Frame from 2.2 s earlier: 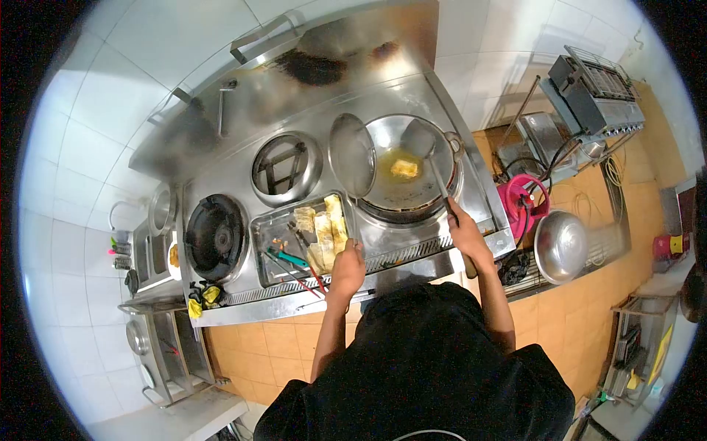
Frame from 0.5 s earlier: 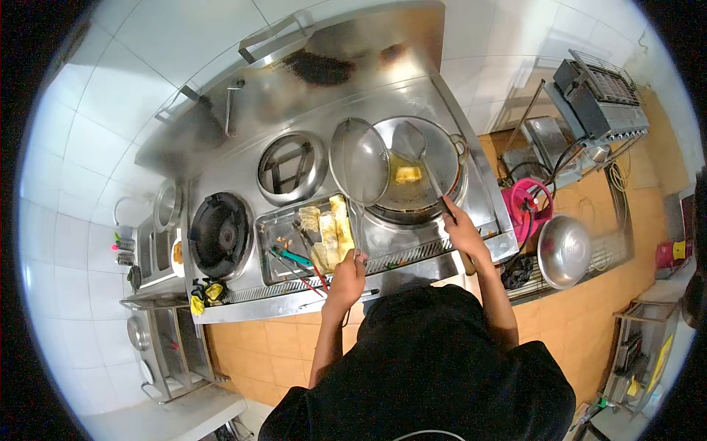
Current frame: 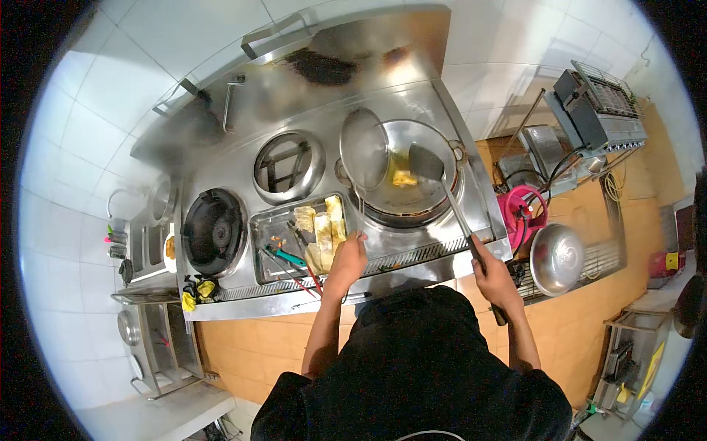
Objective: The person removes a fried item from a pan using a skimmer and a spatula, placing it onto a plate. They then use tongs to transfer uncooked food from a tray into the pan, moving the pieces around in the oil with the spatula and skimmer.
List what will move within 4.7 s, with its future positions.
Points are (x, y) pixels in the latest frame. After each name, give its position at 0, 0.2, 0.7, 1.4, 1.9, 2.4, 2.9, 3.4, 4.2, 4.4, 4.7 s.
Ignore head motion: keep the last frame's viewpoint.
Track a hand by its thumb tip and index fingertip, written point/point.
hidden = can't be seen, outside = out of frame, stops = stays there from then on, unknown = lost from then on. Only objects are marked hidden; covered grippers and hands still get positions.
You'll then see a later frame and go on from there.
round mesh skimmer: (363, 150) (374, 145) (360, 164) (360, 163) (359, 162) (358, 162) (359, 162) (358, 162) (358, 161) (360, 160) (366, 135)
long-handled metal spatula: (454, 205) (452, 215) (449, 184) (444, 193) (442, 190) (442, 192) (444, 180) (447, 185) (447, 186) (444, 185) (455, 199)
left hand: (361, 237)/(360, 234) (367, 230)/(366, 228) (359, 251)/(360, 248) (361, 253)/(364, 248) (362, 251)/(365, 247) (361, 249)/(362, 245) (360, 250)/(362, 245) (360, 250)/(362, 244) (361, 248)/(362, 244) (360, 247)/(361, 243) (362, 221)/(362, 221)
right hand: (476, 260)/(475, 231) (470, 265)/(470, 239) (467, 233)/(466, 207) (453, 235)/(454, 213) (452, 225)/(452, 205) (451, 226)/(451, 206) (455, 224)/(455, 206) (457, 227)/(457, 209) (458, 224)/(457, 203) (458, 226)/(458, 205) (467, 247)/(466, 223)

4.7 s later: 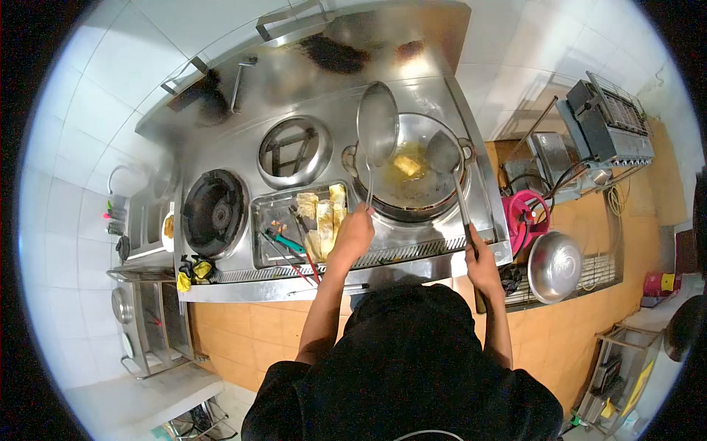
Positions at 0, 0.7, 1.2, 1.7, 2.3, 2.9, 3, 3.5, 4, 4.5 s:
round mesh skimmer: (377, 125) (373, 152) (361, 151) (365, 147) (370, 147) (377, 147) (378, 147) (382, 130) (356, 133) (375, 146)
long-handled metal spatula: (461, 197) (458, 179) (460, 179) (451, 184) (445, 180) (448, 180) (444, 185) (441, 189) (449, 186) (447, 182)
left hand: (366, 212)/(366, 211) (365, 242)/(364, 240) (357, 242)/(357, 239) (358, 236)/(358, 234) (363, 235)/(361, 233) (367, 233)/(366, 229) (367, 231)/(365, 228) (367, 213)/(367, 210) (354, 224)/(356, 219) (365, 238)/(367, 230)
right hand: (469, 246)/(470, 222) (466, 226)/(468, 202) (463, 225)/(466, 204) (456, 224)/(458, 204) (452, 224)/(454, 202) (455, 221)/(456, 202) (455, 224)/(457, 204) (451, 230)/(452, 207) (460, 235)/(461, 210) (454, 225)/(456, 204)

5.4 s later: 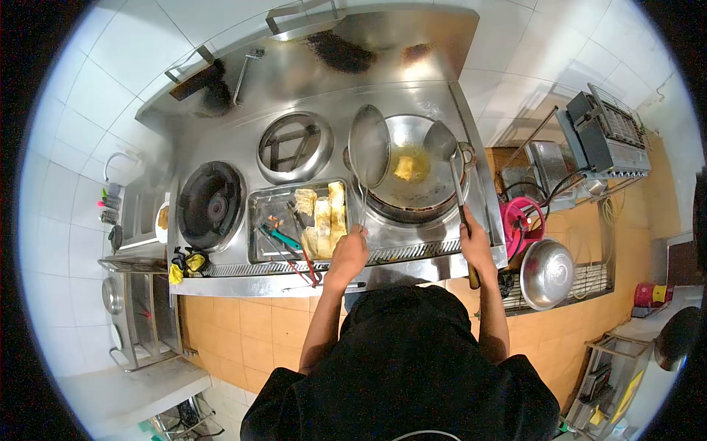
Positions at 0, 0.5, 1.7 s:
long-handled metal spatula: (456, 184) (445, 188) (436, 185)
right hand: (462, 223)/(464, 203) (458, 228)/(459, 209) (447, 226)/(449, 205)

